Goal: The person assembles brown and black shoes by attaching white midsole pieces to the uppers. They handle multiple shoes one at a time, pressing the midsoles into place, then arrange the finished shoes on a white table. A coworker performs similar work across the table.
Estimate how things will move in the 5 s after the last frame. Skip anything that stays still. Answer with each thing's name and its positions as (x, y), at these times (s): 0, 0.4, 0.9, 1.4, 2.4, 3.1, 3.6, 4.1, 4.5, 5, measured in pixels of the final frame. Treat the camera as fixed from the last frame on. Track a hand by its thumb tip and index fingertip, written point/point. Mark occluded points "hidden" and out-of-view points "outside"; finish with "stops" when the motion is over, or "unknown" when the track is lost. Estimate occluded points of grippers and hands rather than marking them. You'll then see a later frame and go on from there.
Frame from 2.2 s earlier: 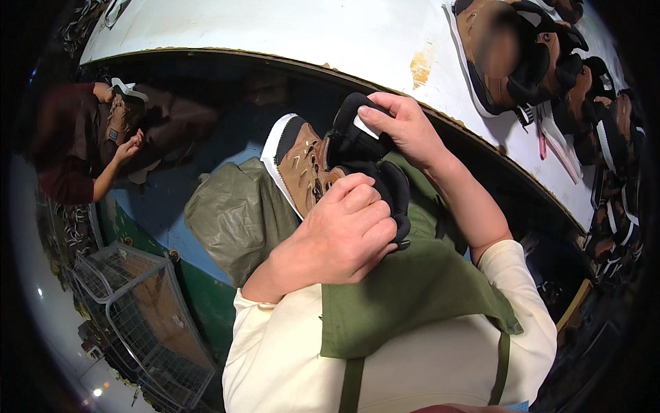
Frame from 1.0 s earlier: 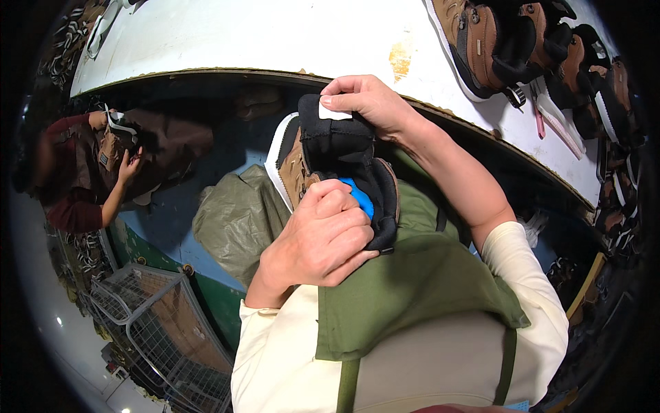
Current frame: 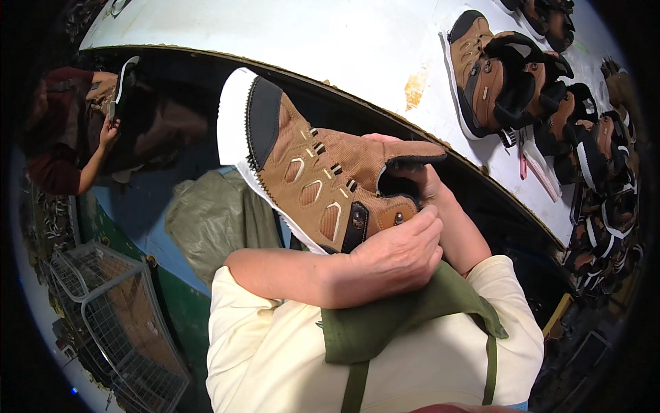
brown and black shoe: (320, 170) (306, 136) (402, 55) (402, 52) (402, 20) (393, 12) outside outside (443, 26) (431, 18)
brown and black shoe: (487, 77) (487, 77) (487, 77) (487, 77) (489, 52) (490, 45) outside (442, 32) (442, 32) outside
left hand: (415, 254)/(409, 249) (377, 241)/(383, 238) (367, 98)/(373, 84) (381, 115)/(392, 78) (374, 49)/(373, 30) (366, 44)/(369, 20) (288, 3)/outside outside (427, 60)/(440, 31) (400, 47)/(403, 4)
right hand: (389, 172)/(360, 139) (373, 166)/(350, 100) (468, 117)/(475, 83) (493, 132)/(515, 111) (467, 87)/(492, 76) (447, 78)/(478, 66) (364, 46)/(393, 14) (473, 66)/(480, 53) (445, 80)/(454, 67) (433, 71)/(455, 56)

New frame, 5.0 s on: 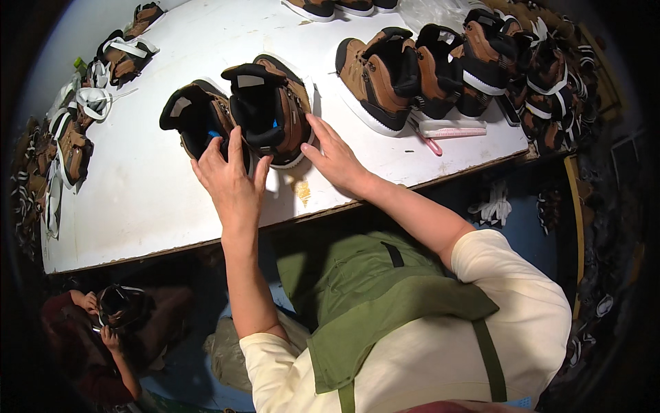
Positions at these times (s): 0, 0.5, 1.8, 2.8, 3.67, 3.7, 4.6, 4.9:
brown and black shoe: (268, 108) (270, 107) (288, 99) (297, 105) (274, 106) stops
brown and black shoe: (200, 122) (190, 130) (238, 72) (256, 72) (145, 122) (150, 125) (193, 162) (199, 160)
left hand: (264, 159)/(237, 128) (205, 164)/(191, 151) (228, 101)/(212, 91) (260, 101)/(248, 100) (150, 152)/(136, 149) (160, 155)/(146, 150) (272, 180)/(263, 174) (246, 197)/(220, 194)
right hand: (304, 148)/(312, 115) (280, 123)/(298, 70) (268, 135)/(268, 86) (289, 75)/(273, 88) (320, 104)/(313, 95) (316, 106)/(310, 97) (277, 108)/(284, 72) (279, 109)/(287, 73)

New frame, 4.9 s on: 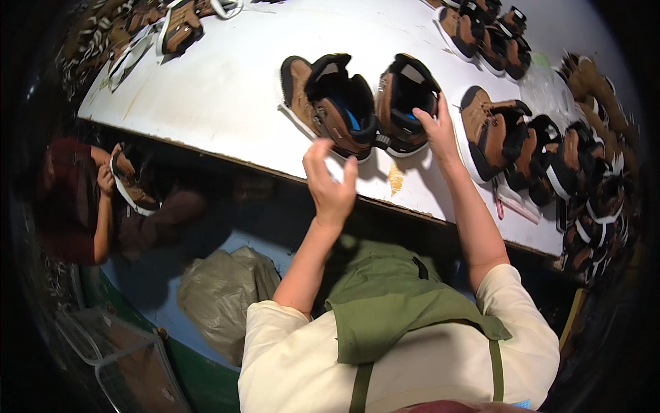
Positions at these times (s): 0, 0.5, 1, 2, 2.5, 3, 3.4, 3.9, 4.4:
brown and black shoe: (406, 105) (389, 97) stops
brown and black shoe: (330, 105) (334, 89) (340, 82) stops
brown and black shoe: (491, 134) (491, 134) (491, 134) (491, 134) (491, 134) (491, 134) (491, 134) (489, 127) (471, 103)
brown and black shoe: (530, 153) (530, 153) (530, 153) (530, 153) (530, 153) (530, 153) (530, 153) (525, 144) (510, 119)
pink spiral notebook: (518, 204) (518, 204) (518, 204) (507, 200) (524, 229) (545, 225) stops
left hand: (351, 160)/(330, 144) (326, 95)/(318, 74) (351, 97)/(344, 77) (435, 134)/(447, 121) (471, 163)/(481, 160) (463, 194)/(471, 191) (462, 184)/(472, 174) (480, 161)/(495, 135) (474, 135)/(485, 111)
right hand: (414, 109)/(428, 85) (398, 106)/(419, 81) (446, 166)/(454, 146) (518, 215)/(522, 197) (540, 227)/(542, 213) (538, 197)/(544, 182) (521, 174)/(535, 160) (513, 169)/(526, 161) (505, 142)/(518, 133)

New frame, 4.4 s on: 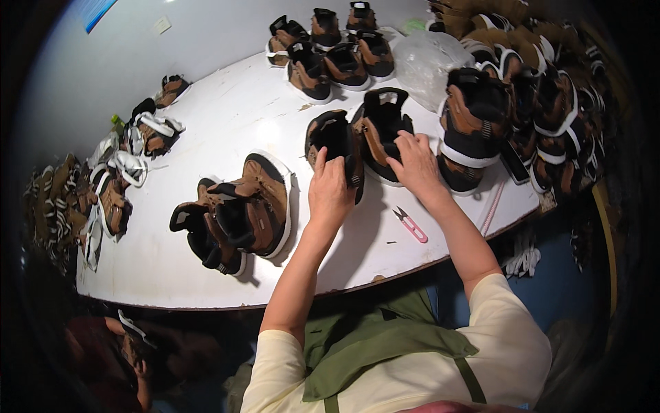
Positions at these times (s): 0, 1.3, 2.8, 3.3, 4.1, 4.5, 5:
brown and black shoe: (334, 153) (344, 154) (271, 97) (279, 92) (287, 86) stops
brown and black shoe: (384, 134) (396, 131) (373, 137) (373, 137) (376, 136) (309, 104) (229, 112)
left hand: (350, 184)/(342, 157) (392, 230)/(396, 223) (270, 106)/(263, 93) (277, 98)/(270, 84) (388, 175)/(386, 142) (303, 154)/(298, 127) (223, 130)/(223, 112)
right hand: (392, 161)/(398, 143) (403, 155)/(408, 133) (405, 183)/(406, 175) (406, 183)/(406, 178) (406, 181)/(405, 177) (405, 183)/(406, 179) (395, 185)/(402, 181)

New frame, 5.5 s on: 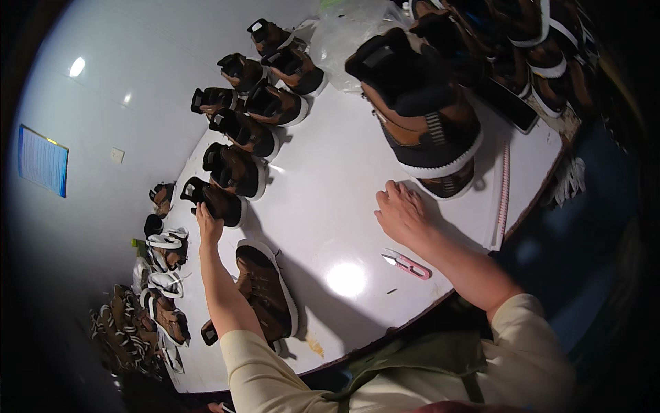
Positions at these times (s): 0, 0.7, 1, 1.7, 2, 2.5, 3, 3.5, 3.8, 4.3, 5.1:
brown and black shoe: (417, 103) (417, 103) (411, 118) (267, 225) (256, 239) (255, 255) (263, 252) (246, 275) (261, 277) (283, 263) (311, 250)
brown and black shoe: (448, 183) (448, 183) (440, 173) (344, 209) (332, 217) (327, 232) (348, 218) (332, 230) (339, 210) (372, 192) (362, 208)
left hand: (215, 220)/(201, 202) (405, 134)/(382, 76) (417, 140)/(390, 116) (242, 242)/(239, 237) (232, 258)/(231, 249) (233, 280)/(230, 270) (265, 295)/(253, 292) (250, 319)/(234, 316) (265, 319)/(252, 314) (300, 305)/(281, 305) (315, 319)/(290, 314)
right hand: (378, 214)/(384, 202) (433, 216)/(430, 210) (468, 161)/(468, 149) (367, 211)/(378, 181) (358, 218)/(368, 199) (340, 228)/(331, 223) (362, 205)/(348, 204) (351, 210)/(337, 208) (368, 185)/(355, 179) (405, 152)/(386, 155) (418, 224)/(420, 210)

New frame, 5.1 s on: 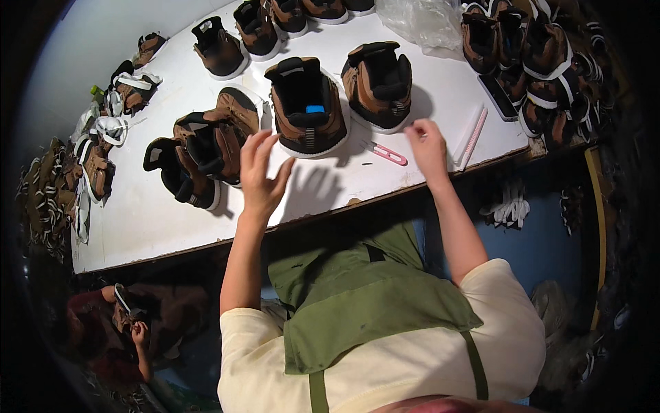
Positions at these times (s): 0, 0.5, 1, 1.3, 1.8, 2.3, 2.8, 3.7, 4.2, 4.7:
brown and black shoe: (180, 173) (180, 173) (180, 173) (180, 173) (180, 173) (182, 157) (197, 123) (187, 133) (197, 123) (204, 104)
brown and black shoe: (377, 87) (377, 87) (377, 87) (377, 87) (377, 87) (377, 87) (365, 66) (380, 72) (372, 72) (372, 72)
pink thread snips: (386, 153) (421, 144) (438, 102) (424, 103) (438, 111) stops
left hand: (290, 159)/(277, 135) (247, 232)/(244, 227) (234, 237)/(233, 236) (229, 223)/(225, 221) (195, 210)/(167, 203) (197, 194)/(184, 196) (226, 190)/(210, 190) (229, 194)/(217, 176) (228, 192)/(215, 179) (208, 206)/(191, 197)
right hand: (407, 130)/(411, 123) (425, 147)/(430, 144) (443, 98)/(443, 89) (426, 104)/(426, 98) (254, 195)/(241, 174) (409, 119)/(418, 90) (402, 93)/(402, 64) (427, 95)/(428, 72) (442, 78)/(445, 62) (431, 32)/(432, 31)

